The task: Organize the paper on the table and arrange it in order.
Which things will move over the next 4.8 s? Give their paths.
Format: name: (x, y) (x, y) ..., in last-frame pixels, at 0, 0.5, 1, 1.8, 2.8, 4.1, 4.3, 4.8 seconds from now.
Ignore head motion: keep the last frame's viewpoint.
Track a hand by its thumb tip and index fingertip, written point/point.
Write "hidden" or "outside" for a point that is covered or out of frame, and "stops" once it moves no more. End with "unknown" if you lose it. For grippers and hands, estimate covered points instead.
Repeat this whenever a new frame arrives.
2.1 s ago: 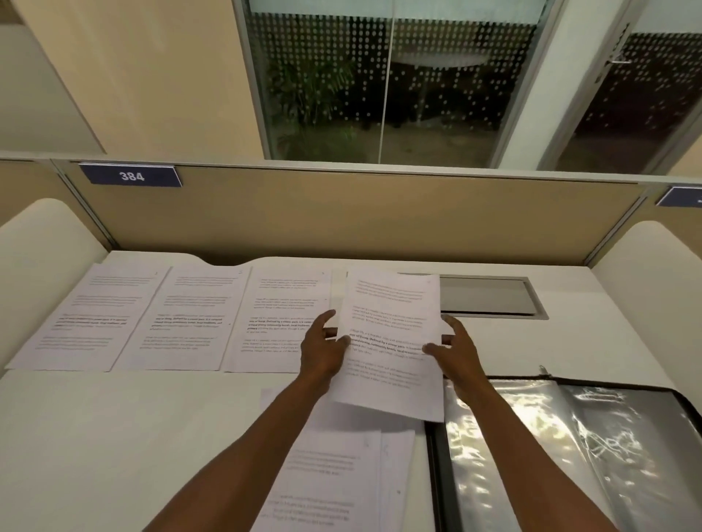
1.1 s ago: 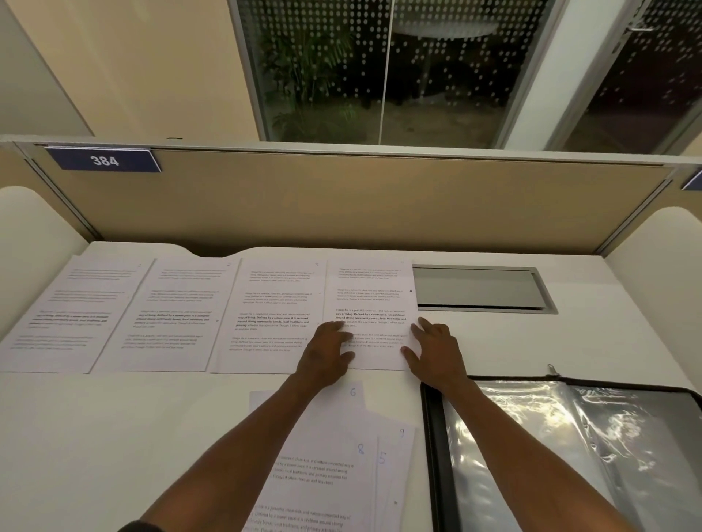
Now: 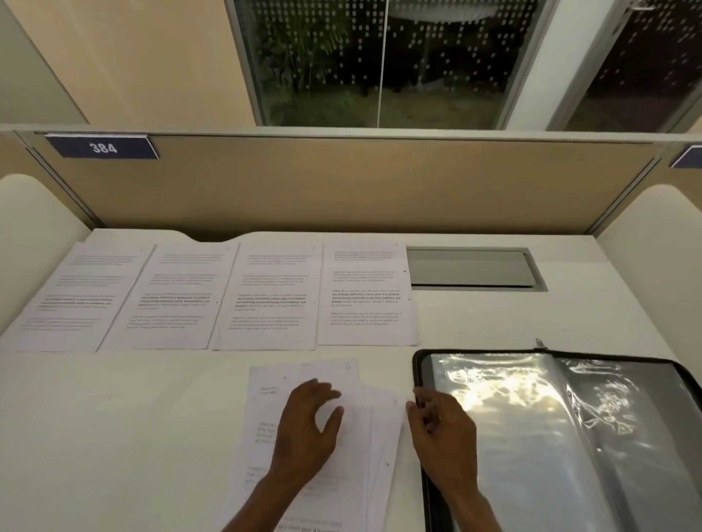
printed sheet numbered 5: (378, 444) (378, 444) (373, 482) (361, 516) (487, 405) (462, 294) stops
printed sheet numbered 8: (310, 466) (310, 466) (301, 499) (281, 525) (265, 477) stops
left hand: (337, 418)/(335, 402) (302, 518)/(289, 480) outside/(268, 487) outside/(285, 484) (419, 454)/(387, 397) (434, 316)/(427, 301) (439, 322)/(433, 303) (447, 333)/(440, 314)
right hand: (408, 418)/(414, 402) (360, 494)/(380, 455) (365, 451)/(375, 456) (372, 472)/(382, 458) (579, 345)/(581, 341) (507, 311)/(510, 291) (504, 323)/(507, 308) (505, 326)/(506, 312)

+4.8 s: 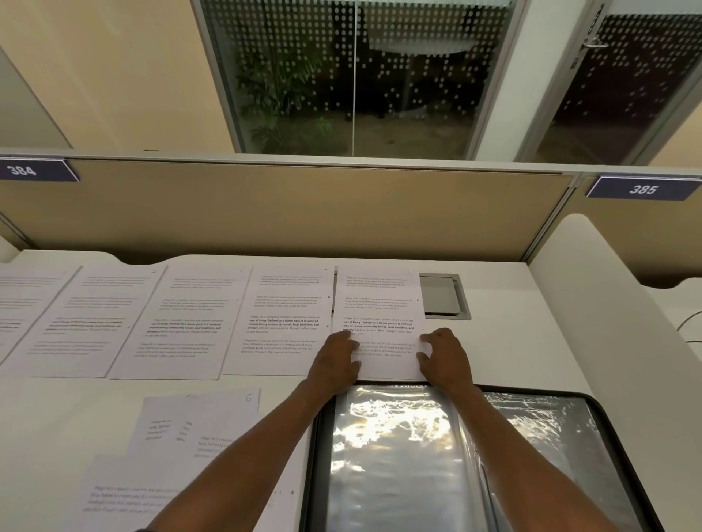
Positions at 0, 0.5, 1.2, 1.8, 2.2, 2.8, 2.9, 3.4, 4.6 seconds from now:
printed sheet numbered 6: (225, 408) (225, 408) (225, 408) (232, 407) (228, 401) (188, 389) (190, 383) (128, 371) (449, 353)
printed sheet numbered 8: (121, 499) (121, 499) outside outside outside outside outside (139, 522) (139, 522)
left hand: (357, 360)/(354, 340) (316, 424)/(313, 402) outside/(143, 528) outside outside outside outside (96, 430)/(64, 379) (423, 355)/(396, 310)
right hand: (419, 354)/(424, 338) (362, 407)/(364, 387) outside/(262, 488) (234, 424)/(263, 383) (235, 402)/(260, 364) (218, 353)/(214, 348) (216, 336)/(210, 332) (142, 350)/(138, 337) (513, 389)/(521, 367)

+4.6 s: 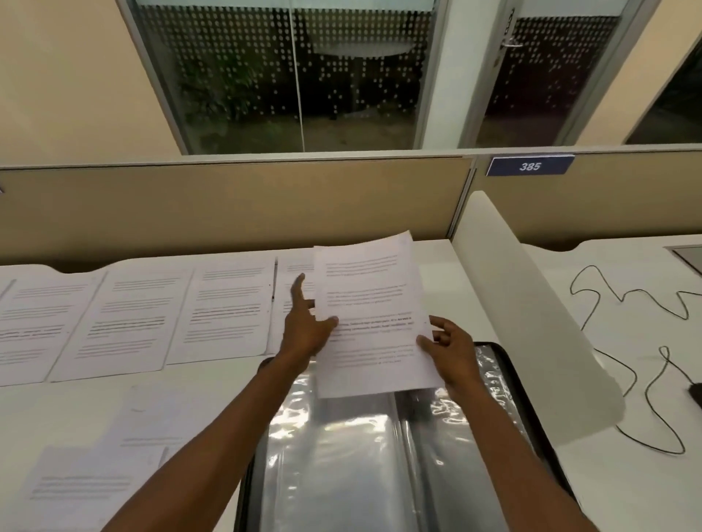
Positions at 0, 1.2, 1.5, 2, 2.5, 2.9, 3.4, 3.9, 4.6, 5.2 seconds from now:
printed sheet numbered 6: (373, 318) (406, 295) stops
printed sheet numbered 7: (159, 433) (159, 433) (159, 433) (159, 433) outside outside (73, 487) outside outside outside
printed sheet numbered 8: (77, 491) (77, 491) (77, 491) (77, 491) outside outside outside stops
left hand: (343, 319)/(319, 283) (390, 325)/(379, 313) (371, 346)/(363, 328) (218, 469)/(211, 445) outside outside/(102, 528) outside/(40, 527) outside outside outside
right hand: (421, 339)/(427, 320) (436, 318)/(439, 311) (408, 333)/(410, 321) (251, 456)/(256, 434) (176, 509)/(215, 455) (169, 496)/(173, 482) (125, 456)/(140, 439) outside outside outside

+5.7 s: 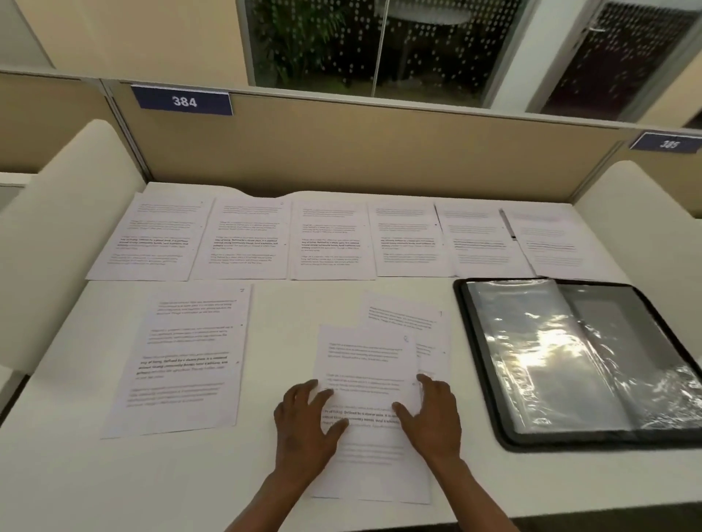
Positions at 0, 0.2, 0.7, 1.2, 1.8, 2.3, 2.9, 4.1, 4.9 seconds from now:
printed sheet numbered 8: (367, 411) (372, 413) (362, 394) (306, 346) (297, 352) (297, 351) (300, 357) stops
printed sheet numbered 9: (415, 329) (415, 329) (415, 329) (415, 329) (415, 329) (409, 353) (415, 350) (409, 355) (408, 356)
left hand: (345, 422)/(332, 394) (348, 430)/(335, 398) (342, 392)/(321, 367) (265, 345)/(257, 321) (291, 367)/(272, 334) (302, 378)/(284, 346) (301, 374)/(278, 344) (321, 382)/(303, 345) (316, 379)/(299, 338)
right hand: (394, 403)/(420, 376) (398, 405)/(420, 375) (396, 369)/(400, 357) (348, 321)/(356, 307) (327, 346)/(349, 313) (364, 361)/(365, 337) (367, 354)/(371, 327) (365, 320)/(358, 286) (351, 309)/(360, 280)

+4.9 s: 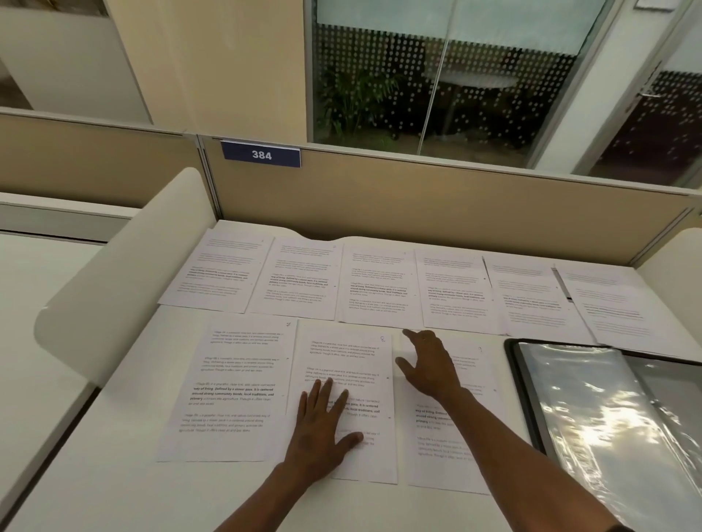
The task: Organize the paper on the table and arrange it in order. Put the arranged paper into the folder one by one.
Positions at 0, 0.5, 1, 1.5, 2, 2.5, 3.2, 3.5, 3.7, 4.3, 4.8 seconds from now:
printed sheet numbered 9: (452, 415) (399, 394) stops
printed sheet numbered 1: (217, 270) (217, 270) (217, 270) (217, 270) (219, 264) (223, 262) (265, 266) (364, 301) (424, 332) (470, 409) (489, 411)
clear plastic folder sleeves: (603, 433) (603, 433) (603, 433) (603, 433) (603, 433) (603, 433) (603, 433) (603, 433) (603, 433) (603, 433) (664, 454)
left hand: (360, 429)/(344, 382) (300, 342)/(276, 305) (235, 305)/(210, 277) (224, 294)/(199, 279) (209, 289)/(176, 279) (205, 275)/(175, 265) (256, 294)/(214, 275) (333, 339)/(314, 322) (393, 373)/(381, 351) (454, 454)/(437, 419) (473, 457)/(455, 423)
right hand: (397, 358)/(407, 328) (343, 326)/(363, 278) (271, 307)/(289, 259) (258, 307)/(275, 273) (232, 315)/(236, 298) (232, 311)/(237, 296) (303, 294)/(310, 282) (400, 346)/(410, 330) (469, 388)/(476, 370) (587, 487)/(596, 464) (600, 497)/(595, 476)

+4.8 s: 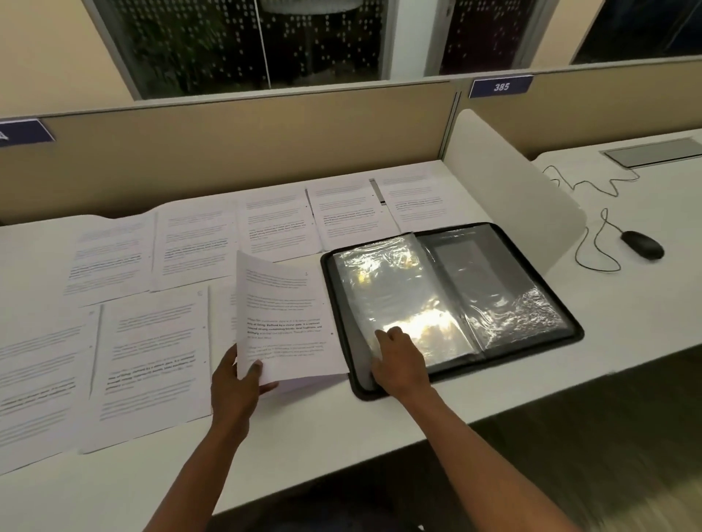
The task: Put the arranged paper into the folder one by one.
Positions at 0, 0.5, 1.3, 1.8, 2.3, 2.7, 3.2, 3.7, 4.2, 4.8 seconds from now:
printed sheet numbered 1: (285, 320) (305, 285) (423, 302) (432, 299) (459, 300) (528, 323) (561, 359) (600, 401) (604, 404) (579, 395)
clear plastic folder sleeves: (404, 302) (418, 290) (485, 285) (497, 281) (521, 251) (521, 251) (521, 251) (560, 261) (564, 256) (534, 255)
left hand: (261, 363)/(247, 341) (272, 330)/(262, 305) (396, 335)/(386, 318) (414, 334)/(403, 319) (442, 336)/(430, 321) (487, 372)/(485, 337) unknown
right hand: (380, 354)/(380, 339) (462, 304)/(456, 289) (552, 316)/(557, 307) (543, 313)/(541, 310) (503, 328)/(495, 325) (551, 360)/(562, 346) unknown

